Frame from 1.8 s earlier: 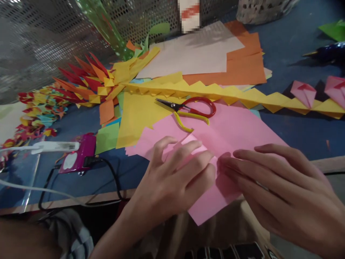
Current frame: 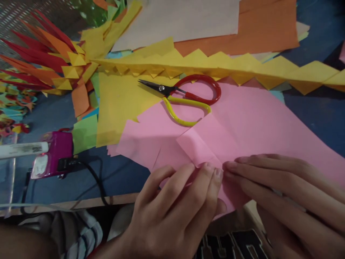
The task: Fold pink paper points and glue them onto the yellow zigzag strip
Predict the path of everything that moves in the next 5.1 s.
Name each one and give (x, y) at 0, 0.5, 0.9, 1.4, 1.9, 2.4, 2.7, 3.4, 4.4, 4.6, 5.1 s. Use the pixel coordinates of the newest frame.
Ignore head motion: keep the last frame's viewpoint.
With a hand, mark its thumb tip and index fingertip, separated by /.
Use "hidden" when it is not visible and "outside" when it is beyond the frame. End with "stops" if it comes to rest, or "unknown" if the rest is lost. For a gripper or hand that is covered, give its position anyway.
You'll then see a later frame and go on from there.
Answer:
small pink folding paper: (211, 150) (211, 150) (221, 151) (233, 150) (231, 146) (230, 141) (230, 142) (229, 145) (247, 156) (239, 152) (236, 143)
left hand: (216, 197)/(222, 175) (209, 193)/(216, 172) (219, 198)/(222, 173) (214, 179)/(218, 170) (217, 168)/(218, 169) (216, 164)/(219, 163) (214, 161)/(219, 166) (203, 186)/(216, 172) (233, 178)/(229, 166) (236, 172)/(230, 154) (230, 169)/(234, 162)
right hand: (256, 194)/(229, 183) (260, 193)/(230, 181) (255, 204)/(234, 195) (253, 188)/(241, 178) (243, 177)/(232, 169) (244, 182)/(229, 174) (242, 187)/(226, 172) (245, 188)/(230, 180) (302, 171)/(287, 160) (287, 175)/(268, 162) (272, 180)/(258, 170)

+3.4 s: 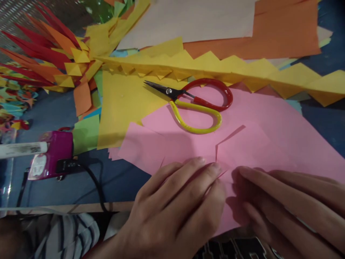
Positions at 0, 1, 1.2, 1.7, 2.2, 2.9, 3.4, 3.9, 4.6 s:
small pink folding paper: (238, 155) (260, 170) (251, 165) (247, 155) (252, 154) (250, 151) (242, 153) stops
left hand: (210, 199)/(224, 185) (242, 192)/(239, 178) (247, 186)/(240, 166) (241, 183)/(245, 175) (254, 167)/(245, 169) (242, 162)/(244, 172) (241, 193)/(244, 176) (230, 186)/(240, 175) (236, 197)/(249, 179)
right hand: (253, 202)/(239, 194) (321, 191)/(309, 180) (304, 194)/(284, 179) (287, 198)/(272, 186) (273, 193)/(258, 182) (274, 197)/(261, 183) (274, 201)/(261, 192) (272, 194)/(262, 188) (273, 207)/(263, 193)

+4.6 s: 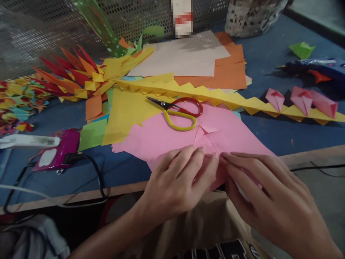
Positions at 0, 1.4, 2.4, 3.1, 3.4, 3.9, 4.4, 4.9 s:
small pink folding paper: (209, 142) (209, 147) (209, 148) (209, 149) (208, 150) (208, 149) (205, 146) (201, 144)
left hand: (206, 173)/(212, 157) (196, 156)/(199, 157) (191, 179)/(199, 159) (191, 179)/(200, 158) (188, 180)/(197, 162) (190, 179)/(196, 160) (193, 159)/(197, 156) (199, 151)/(200, 157)
right hand: (229, 177)/(221, 166) (220, 174)/(206, 165) (219, 179)/(206, 166) (222, 178)/(207, 171) (216, 177)/(206, 168) unknown

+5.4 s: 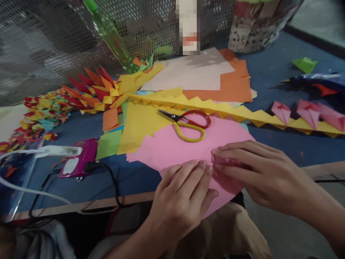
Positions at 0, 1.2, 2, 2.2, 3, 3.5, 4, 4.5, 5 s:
small pink folding paper: (211, 160) (215, 158) (219, 153) (221, 152) (220, 158) (220, 160) (221, 159) (223, 160) (220, 158)
left hand: (210, 187)/(212, 169) (207, 157)/(212, 143) (226, 169)/(229, 158) (217, 168)/(226, 161) (214, 171)/(218, 174) (216, 169)/(219, 173) (222, 165)/(218, 172) (222, 162)/(220, 164) (218, 162)/(223, 160)
right hand: (240, 169)/(218, 169) (238, 154)/(229, 151) unknown

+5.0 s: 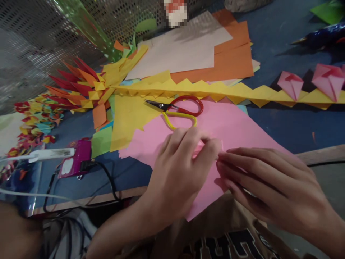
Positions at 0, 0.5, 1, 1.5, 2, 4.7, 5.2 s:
small pink folding paper: (213, 148) (205, 147) (213, 152) (223, 144) (230, 142) (222, 155) (220, 158)
left hand: (210, 152)/(215, 150) (193, 171)/(202, 158) (202, 155)/(214, 141) (221, 147)/(222, 143) (216, 145)/(220, 146) (216, 173)/(222, 164) (206, 172)/(217, 162)
right hand: (225, 185)/(219, 172) (228, 173)/(220, 167) (231, 174)/(220, 166) (235, 157)/(233, 151) (238, 153)/(229, 147) (254, 183)/(229, 170) unknown

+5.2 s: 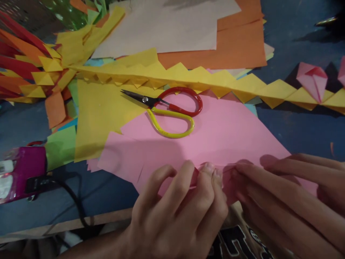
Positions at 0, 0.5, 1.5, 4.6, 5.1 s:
small pink folding paper: (222, 173) (222, 171) (219, 175) (204, 158) (210, 163)
left hand: (205, 191)/(218, 178) (206, 197)/(220, 178) (212, 192)/(218, 181) (201, 199)/(209, 179) (213, 191)/(213, 157)

